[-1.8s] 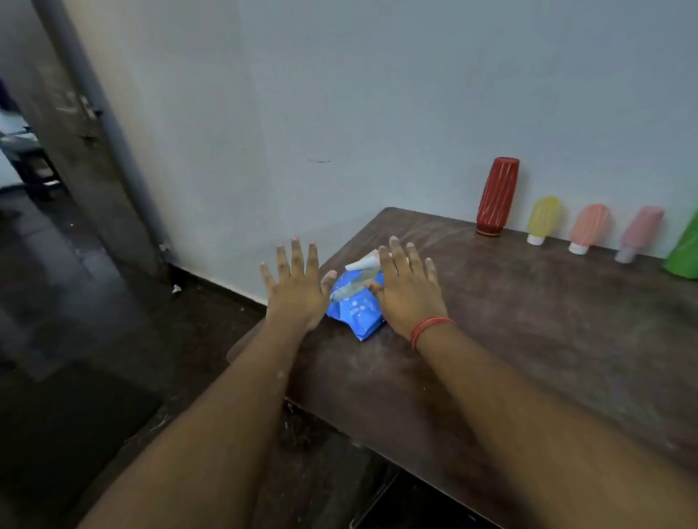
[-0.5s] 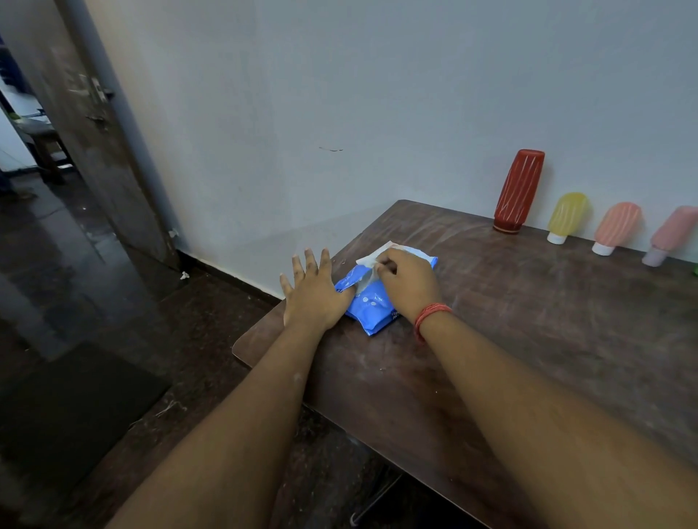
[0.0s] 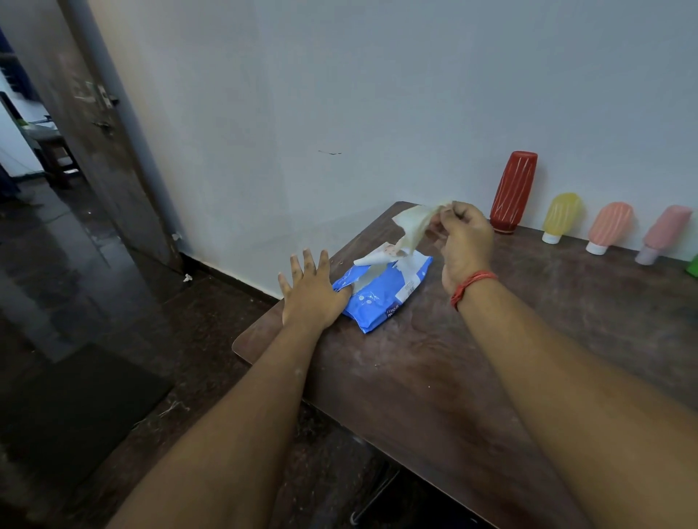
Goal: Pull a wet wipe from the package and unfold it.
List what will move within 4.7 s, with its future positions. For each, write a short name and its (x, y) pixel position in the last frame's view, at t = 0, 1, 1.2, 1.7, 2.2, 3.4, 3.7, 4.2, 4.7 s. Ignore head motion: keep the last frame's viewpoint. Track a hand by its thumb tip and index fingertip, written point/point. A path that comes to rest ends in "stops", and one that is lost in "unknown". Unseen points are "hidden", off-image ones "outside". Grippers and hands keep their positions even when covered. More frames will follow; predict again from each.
white wet wipe: (414, 224) (603, 295) (631, 320) (636, 306) (648, 327) (626, 316) (631, 317) (612, 296) (607, 267)
left hand: (349, 281)/(321, 249) (586, 291)/(586, 273) (605, 299)/(619, 301) (647, 322)/(633, 309) (601, 311)/(620, 318) (604, 307)/(612, 281) (601, 304)/(616, 299) (551, 262)/(549, 244) (518, 224)/(480, 201)
right hand: (441, 213)/(438, 211) (630, 266)/(611, 263) (697, 298)/(631, 299) (652, 305)/(652, 283) (661, 304)/(683, 284) (655, 325)/(670, 289) (675, 319)/(665, 307) (631, 302)/(639, 274) (615, 285)/(629, 255)

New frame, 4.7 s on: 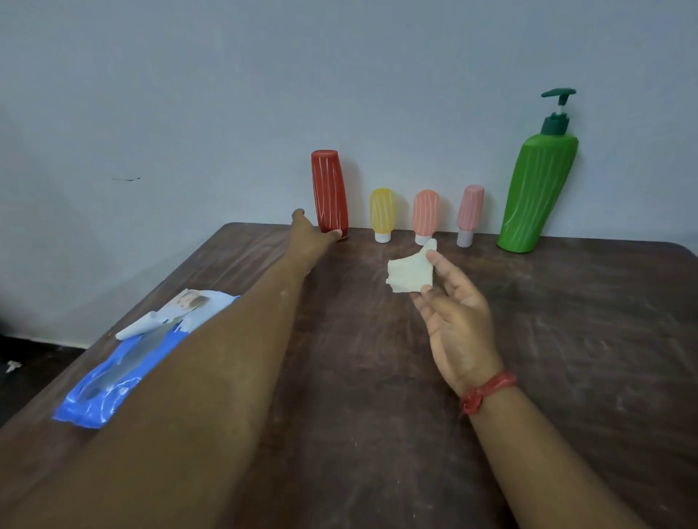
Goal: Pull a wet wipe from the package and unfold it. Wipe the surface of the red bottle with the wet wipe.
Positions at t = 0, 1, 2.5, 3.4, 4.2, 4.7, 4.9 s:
white wet wipe: (411, 270) (417, 264) (480, 259) (476, 299) (457, 318) (484, 297) (477, 308)
red bottle: (329, 195) (337, 233) (430, 310) (433, 307) (434, 307) (440, 310) (436, 306)
left hand: (341, 230)/(301, 211) (345, 251)/(334, 246) (425, 342)/(416, 318) (426, 342)/(418, 315) (424, 343)/(416, 308) (429, 344)/(418, 311) (426, 338)/(415, 308)
right hand: (422, 290)/(428, 253) (431, 278)/(434, 245) (486, 320)/(465, 266) (485, 298)/(487, 292) (471, 310)/(485, 309) (492, 298)/(503, 296) (486, 297)/(498, 294)

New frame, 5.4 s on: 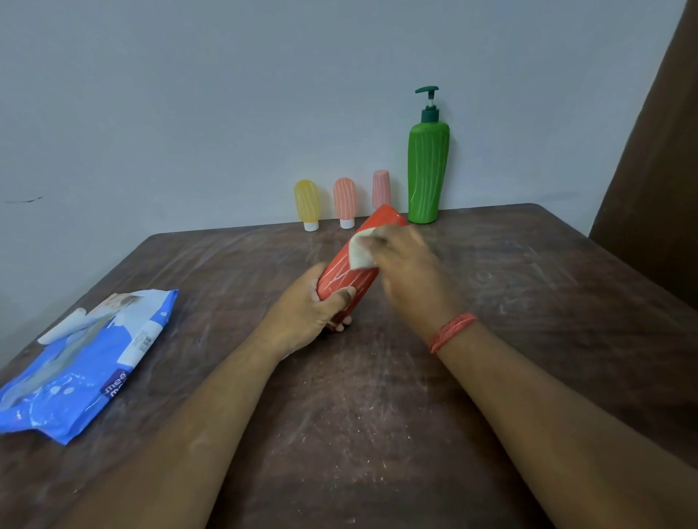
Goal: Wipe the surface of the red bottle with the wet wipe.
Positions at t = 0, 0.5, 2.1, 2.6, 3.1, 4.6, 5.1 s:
white wet wipe: (363, 249) (359, 257) (359, 263) (368, 241) (404, 221) (351, 270) (359, 259)
red bottle: (358, 262) (366, 263) (357, 259) (347, 245) (362, 261) (342, 256) (351, 260)
left hand: (354, 285)/(346, 272) (360, 290)/(351, 277) (353, 283)/(345, 275) (343, 269)/(338, 259) (357, 283)/(351, 272) (296, 249)/(349, 273) (303, 253)/(354, 274)
right hand: (387, 266)/(365, 240) (369, 269)/(350, 256) (378, 262)/(370, 267) (387, 256)/(372, 245) (407, 226)/(396, 216) (362, 276)/(355, 272) (377, 265)/(365, 258)

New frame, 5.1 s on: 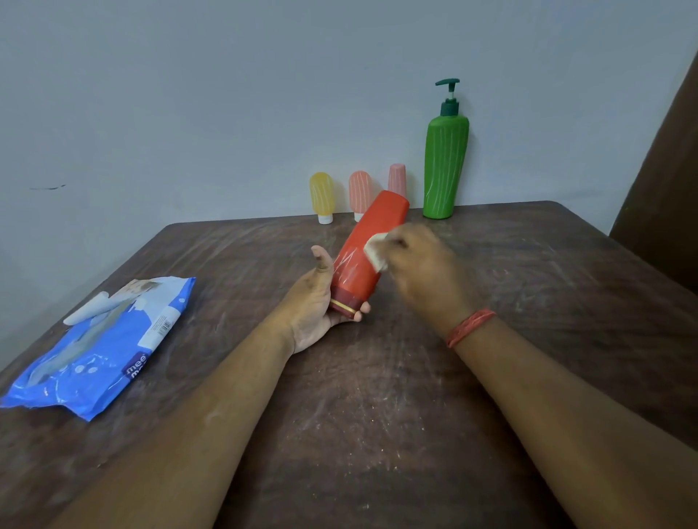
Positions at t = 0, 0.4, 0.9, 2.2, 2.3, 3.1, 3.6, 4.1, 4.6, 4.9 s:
white wet wipe: (375, 251) (400, 231) (428, 217) (374, 250) (361, 262) (356, 273) (351, 277) (371, 260) (391, 240) (444, 221)
red bottle: (368, 252) (377, 257) (390, 262) (383, 254) (382, 254) (373, 244) (375, 243) (363, 239) (368, 240) (385, 252)
left hand: (321, 243)/(369, 266) (337, 251)/(372, 268) (389, 292)/(376, 273) (373, 309)/(372, 278) (371, 309)/(374, 279) (365, 309)/(370, 271) (365, 314)/(370, 270) (361, 303)/(363, 264) (359, 308)/(361, 260) (366, 318)/(374, 269)
right hand: (393, 258)/(381, 250) (379, 248)/(394, 254) (411, 217)/(426, 230) (392, 271)/(376, 258) (379, 283)/(359, 266) (379, 284)/(364, 280) (368, 289)/(352, 281) (385, 271)/(371, 270) (401, 246)/(388, 242) (449, 214)/(448, 200)

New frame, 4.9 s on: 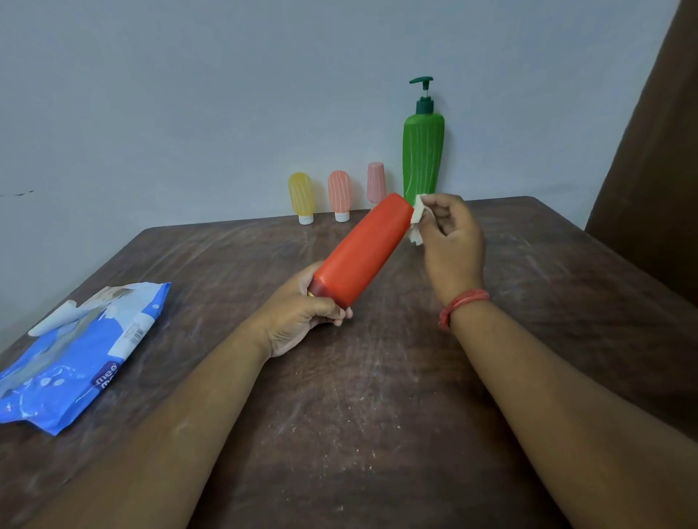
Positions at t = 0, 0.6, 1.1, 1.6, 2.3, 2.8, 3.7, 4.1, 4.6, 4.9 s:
white wet wipe: (418, 219) (379, 256) (355, 267) (352, 263) (377, 227) (325, 269) (417, 232) (415, 233) (385, 240) (346, 278)
red bottle: (361, 252) (350, 247) (338, 241) (340, 247) (361, 266) (365, 257) (370, 266) (363, 259) (356, 239) (332, 229)
left hand: (343, 318)/(351, 269) (337, 313)/(345, 271) (333, 305)/(339, 270) (331, 305)/(339, 276) (345, 324)/(350, 286) (344, 322)/(354, 300) (351, 323)/(353, 283) (341, 318)/(349, 277) (341, 309)/(349, 274) (331, 284)/(328, 263)
right hand: (423, 212)/(421, 198) (377, 246)/(384, 244) (359, 261)/(355, 261) (354, 271)/(351, 266) (393, 247)/(372, 233) (347, 290)/(326, 282) (416, 221)/(410, 217) (418, 225)/(417, 230) (383, 232)/(384, 231) (342, 270)/(343, 275)

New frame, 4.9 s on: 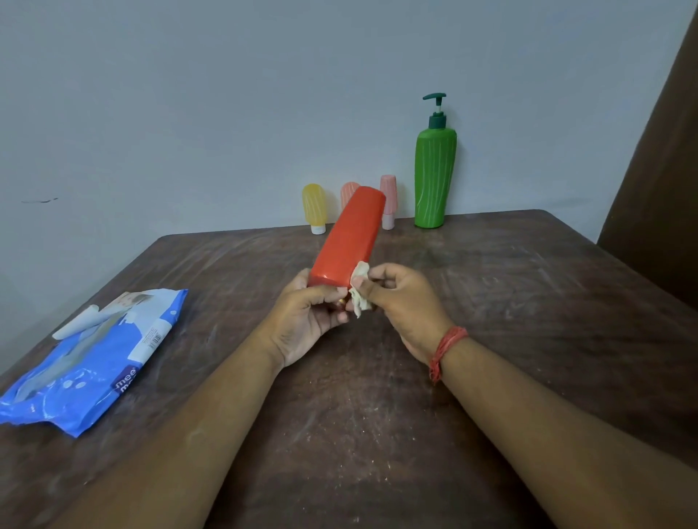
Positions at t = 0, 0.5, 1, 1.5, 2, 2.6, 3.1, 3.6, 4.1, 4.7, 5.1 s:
white wet wipe: (360, 288) (361, 281) (348, 271) (351, 267) (353, 265) (385, 231) (409, 218) (417, 212) (422, 221) (417, 220) (377, 258)
red bottle: (348, 240) (332, 236) (345, 236) (338, 233) (343, 235) (362, 243) (368, 248) (374, 255) (384, 267) (383, 270) (383, 259)
left hand: (346, 294)/(342, 273) (354, 276)/(336, 269) (338, 274)/(353, 271) (311, 260)/(351, 263) (312, 258)/(355, 268) (320, 259)/(351, 269) (330, 263)/(355, 269) (340, 265)/(363, 274) (351, 271)/(370, 284) (362, 276)/(374, 282) (373, 304)/(369, 281)
right hand: (356, 280)/(358, 285) (359, 277)/(356, 267) (356, 279)/(346, 262) (368, 277)/(351, 262) (376, 277)/(354, 268) (360, 263)/(363, 251) (417, 248)/(403, 206) (424, 239)/(412, 213) (430, 235)/(421, 225) (431, 239)/(419, 223) (392, 273)/(374, 266)

